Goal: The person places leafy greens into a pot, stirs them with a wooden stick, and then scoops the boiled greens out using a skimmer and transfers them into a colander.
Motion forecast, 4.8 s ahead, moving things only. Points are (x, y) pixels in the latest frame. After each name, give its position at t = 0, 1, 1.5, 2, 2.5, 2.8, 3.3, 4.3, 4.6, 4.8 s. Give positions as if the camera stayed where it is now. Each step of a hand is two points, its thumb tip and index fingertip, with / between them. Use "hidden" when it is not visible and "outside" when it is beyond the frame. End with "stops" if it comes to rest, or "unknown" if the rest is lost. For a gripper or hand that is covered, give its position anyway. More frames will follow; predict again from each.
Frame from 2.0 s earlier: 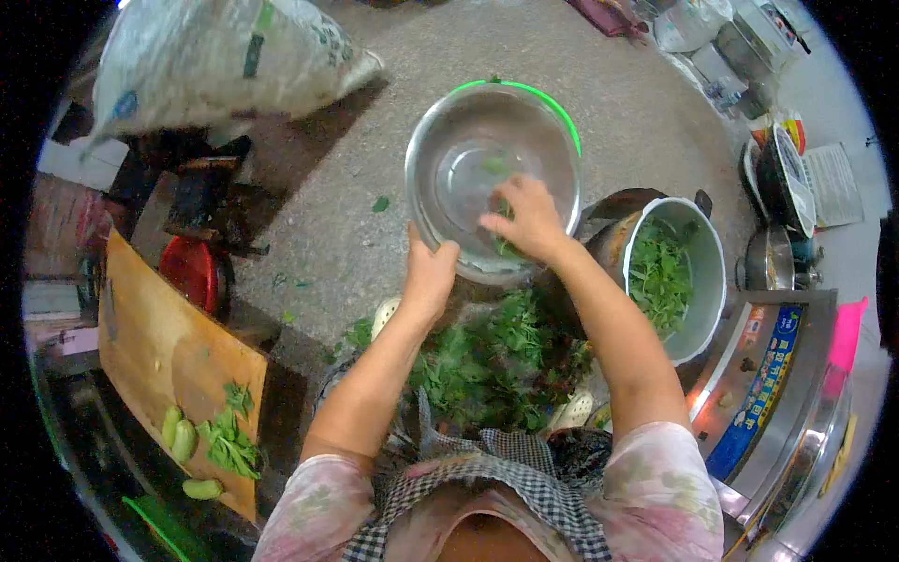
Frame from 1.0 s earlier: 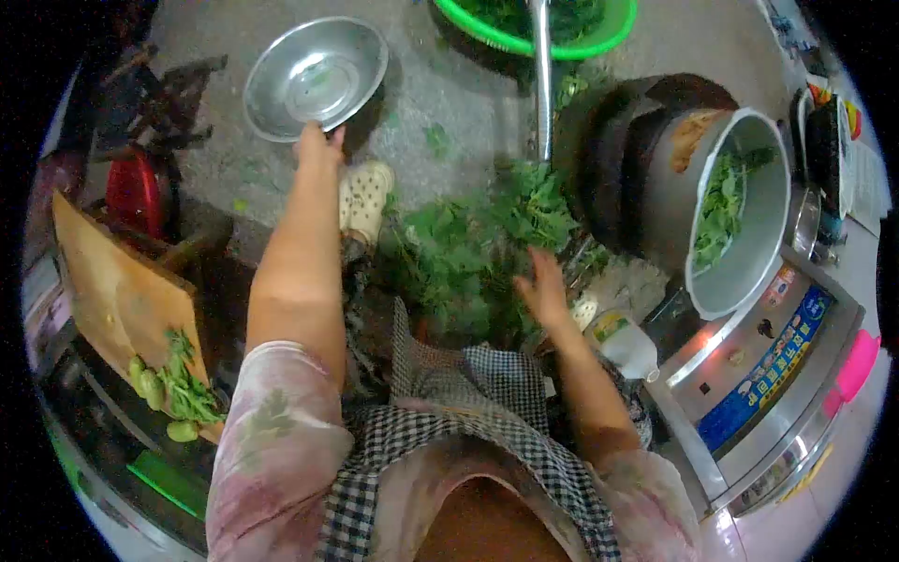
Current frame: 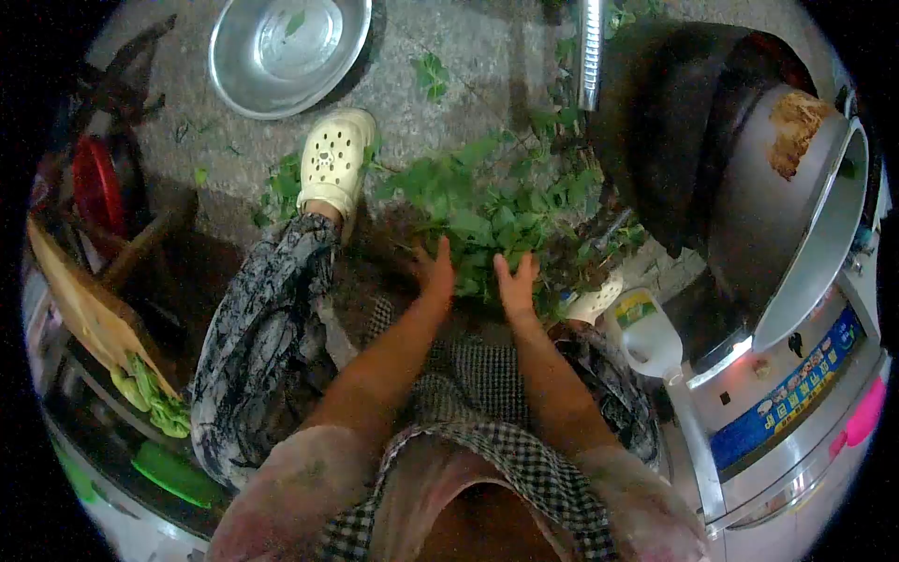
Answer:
large bunch of leafy greens: (485, 225) (847, 325) hidden hidden hidden hidden hidden hidden (780, 218) (780, 218)
handful of leafy greens: hidden (488, 187) (488, 187) (488, 187) (488, 187) (488, 187) (525, 188) (503, 264) (527, 261) (587, 279)
left hand: (443, 237)/(417, 242) (311, 83)/(311, 91) (287, 196)/(295, 169) (228, 162)/(220, 158) (311, 222)/(305, 205) (271, 217)/(254, 209) (254, 166)/(247, 150) (489, 270)/(473, 257) (507, 245)/(519, 271) (530, 206)/(533, 258)
right hand: (494, 262)/(525, 248) (843, 363)/(855, 351) (478, 282)/(477, 230) (428, 179)/(430, 159) (428, 143)/(423, 123) (429, 98)/(431, 80) (508, 211)/(530, 198) (509, 264)/(516, 274) (513, 263)/(523, 258) (560, 259)/(576, 239)

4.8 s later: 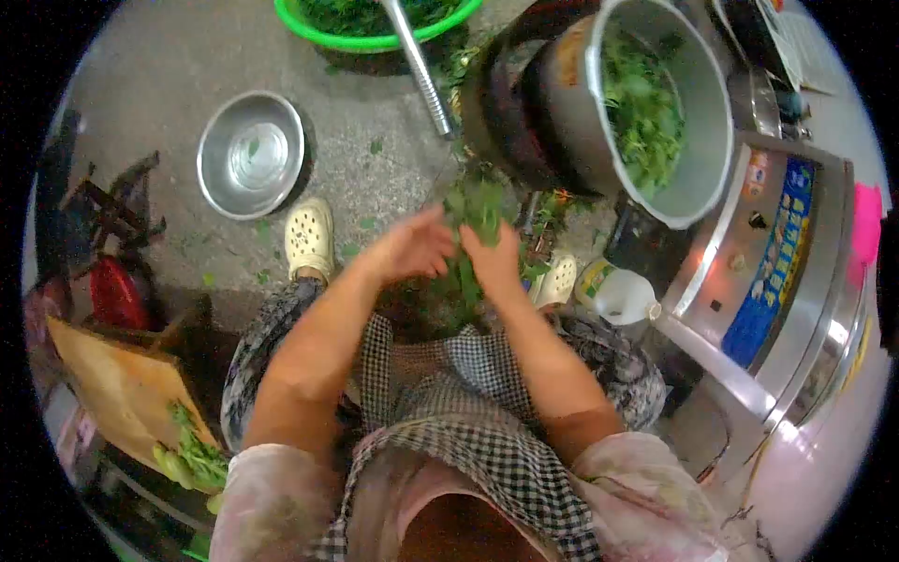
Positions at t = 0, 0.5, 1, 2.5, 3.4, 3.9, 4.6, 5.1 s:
green plastic colander: (377, 14) (377, 14) (377, 14) (377, 14) (377, 14) (377, 14) outside outside
small bunch of green leaves: hidden hidden hidden (654, 161) (701, 194) (732, 220) hidden hidden
left hand: (431, 204)/(452, 241) (511, 264)/(503, 268) (513, 249)/(498, 249) (522, 277)/(518, 279) (498, 277)/(494, 281) (723, 146)/(708, 78) (357, 22)/(383, 23) outside
right hand: (465, 229)/(477, 216) (739, 226)/(754, 207) (544, 209)/(543, 198) (650, 175)/(661, 175) (580, 210)/(595, 207) (731, 212)/(733, 211) (507, 309)/(495, 278) (525, 322)/(516, 298)

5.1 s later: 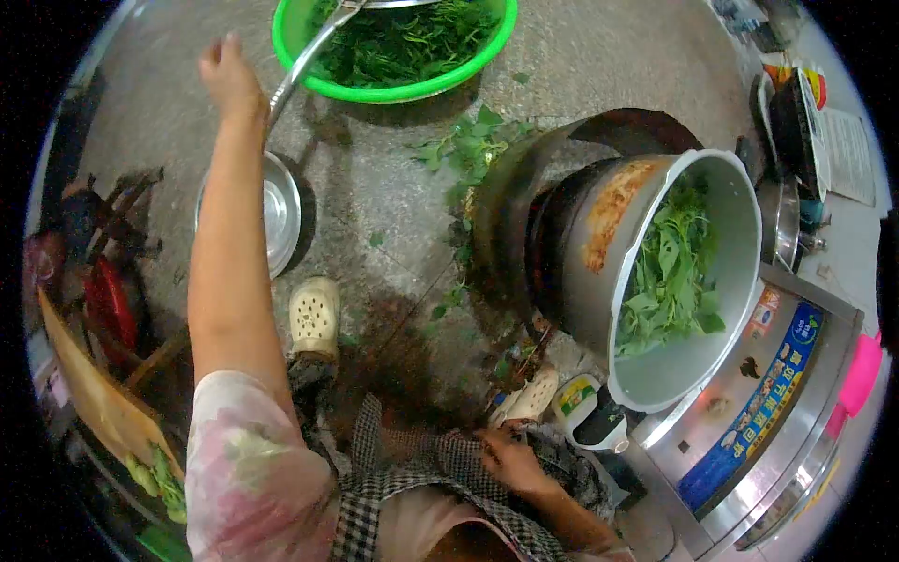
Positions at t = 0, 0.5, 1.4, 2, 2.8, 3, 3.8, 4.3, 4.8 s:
long wooden stick: hidden hidden hidden (743, 540) (773, 536) (743, 486) (670, 103) (708, 55) (775, 257)
curved dark metal windscreen: (517, 204) (517, 204) (517, 204) (517, 204) (517, 204) (517, 204) (525, 155) (658, 86) (672, 64)
small bunch of green leaves: (471, 145) (481, 142) (437, 298) hidden hidden hidden hidden hidden hidden
left hand: (232, 41)/(231, 41) (469, 157)/(463, 136) (427, 291)/(421, 276) (712, 401)/(743, 344) (415, 427)/(416, 413) (443, 445)/(448, 430) (397, 300)/(393, 291) (419, 284)/(430, 269) (486, 231)/(493, 209)
right hand: (484, 456)/(480, 434) (470, 462)/(466, 432) (462, 489)/(461, 463) (483, 488)/(484, 472) outside outside (743, 113)/(738, 109) (756, 83)/(757, 79) (777, 412)/(786, 392)

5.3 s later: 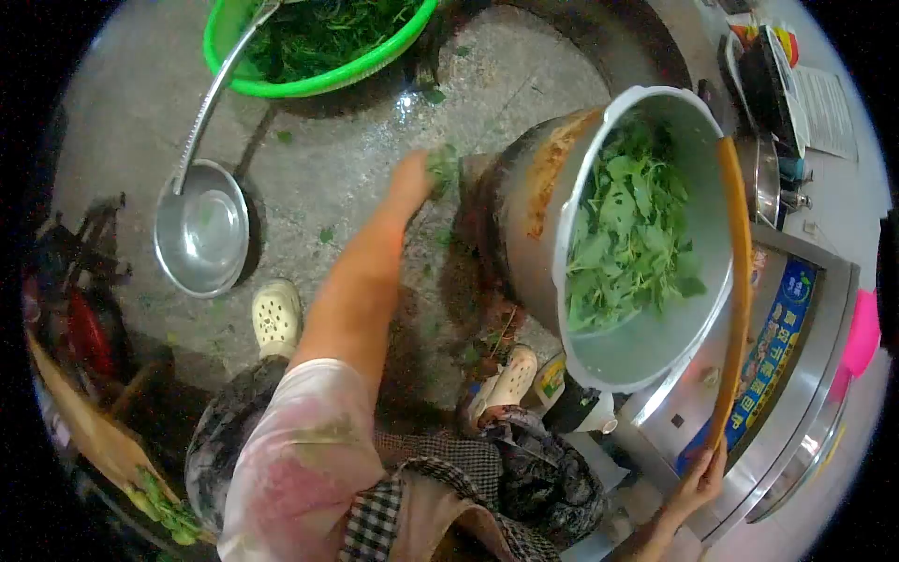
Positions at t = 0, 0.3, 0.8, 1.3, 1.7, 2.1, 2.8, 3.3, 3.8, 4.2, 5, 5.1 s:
long wooden stick: (739, 295) (716, 354) (688, 464) (699, 407) (699, 433) (677, 371) (661, 382) (650, 390) (682, 374) (688, 308) (701, 336) (693, 380)
bunch of leafy stems: (441, 171) (434, 154) hidden hidden hidden hidden hidden hidden hidden hidden hidden hidden
left hand: (432, 169)/(432, 154) (448, 192)/(430, 150) (715, 410)/(676, 382) (550, 455)/(533, 428) (588, 408)/(579, 394) (579, 447)/(577, 433) (587, 443)/(579, 426) (574, 418)/(569, 410) (587, 432)/(581, 426) (582, 430)/(579, 424) (587, 430)/(579, 418) (592, 436)/(582, 422)
right hand: (711, 450)/(719, 433) (678, 488)/(685, 472) (665, 535)/(670, 526) (694, 478)/(701, 457) (714, 489)/(715, 475) (679, 436)/(681, 428) (696, 202)/(687, 194) (726, 441)/(720, 426) (682, 442)/(681, 416) (695, 398)/(692, 383) (716, 402)/(713, 384) (712, 440)/(708, 423)

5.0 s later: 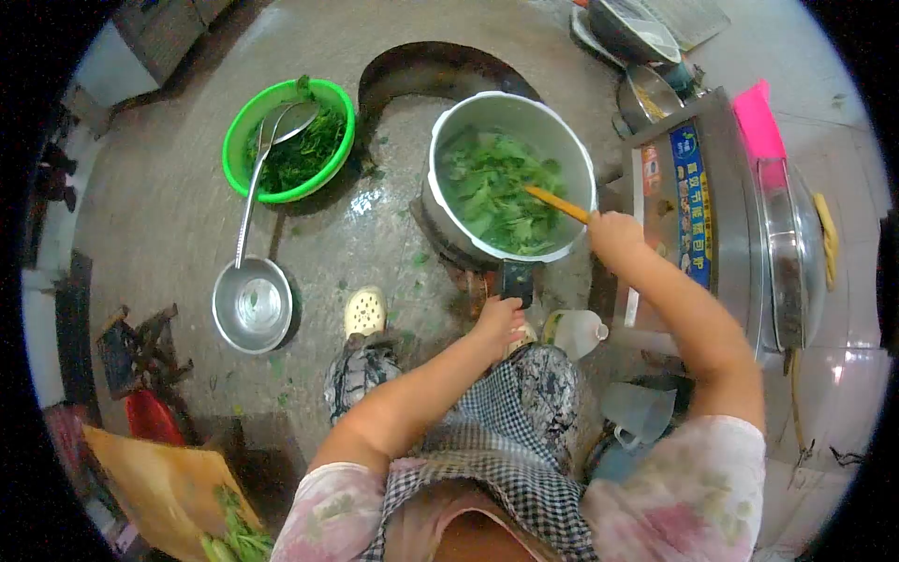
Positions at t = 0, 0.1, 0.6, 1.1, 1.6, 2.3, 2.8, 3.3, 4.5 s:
long wooden stick: (560, 205) (564, 228) (577, 206) (566, 218) (533, 221) (463, 205) stops
left hand: (518, 299)/(516, 301) (521, 299)/(518, 302) (525, 301)/(519, 300) (523, 304)/(519, 303) (514, 302)/(516, 307) (431, 399)/(428, 383) (458, 413)/(448, 400) (474, 398)/(461, 378) (435, 356)/(422, 329)
right hand: (598, 232)/(591, 226) (606, 252)/(599, 247) (624, 236)/(619, 233) (610, 250)/(599, 245) (575, 278)/(572, 264) outside (614, 556)/(616, 554) (593, 553)/(594, 550) (595, 542)/(596, 538)

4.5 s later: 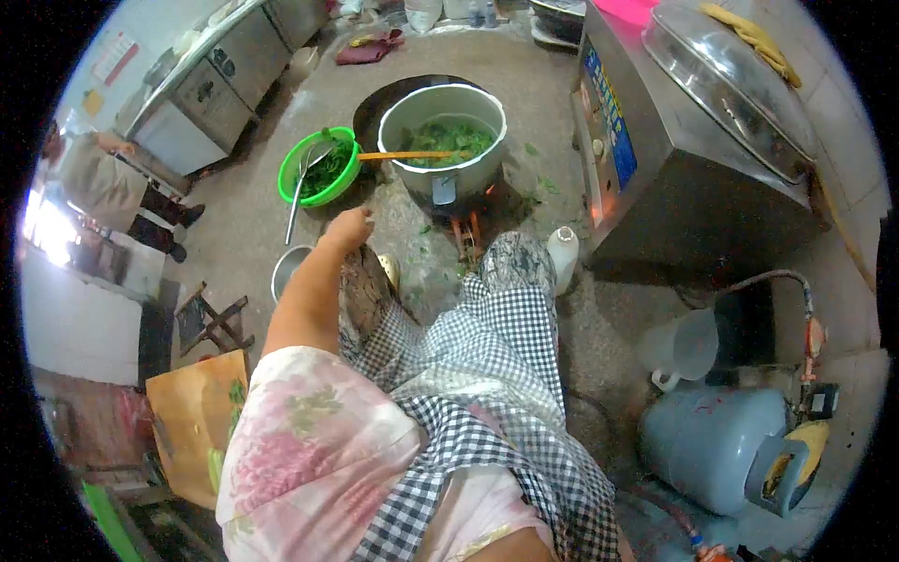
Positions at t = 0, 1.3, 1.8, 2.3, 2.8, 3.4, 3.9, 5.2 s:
long wooden stick: (409, 155) (409, 155) (409, 155) (409, 155) (409, 155) (409, 155) (409, 155) (482, 162)
left hand: (372, 224)/(367, 213) (332, 230)/(333, 227) (340, 211)/(339, 209) (342, 205)/(342, 203) (316, 213)/(317, 211) (350, 197)/(349, 191) (413, 191)/(423, 200) (446, 192)/(445, 209)
right hand: (636, 509)/(640, 507) (589, 294)/(588, 295) (511, 189)/(513, 193) (533, 179)/(538, 182) (526, 189)/(532, 192) (543, 115)/(546, 112) (359, 149)/(353, 136) (488, 132)/(490, 136)

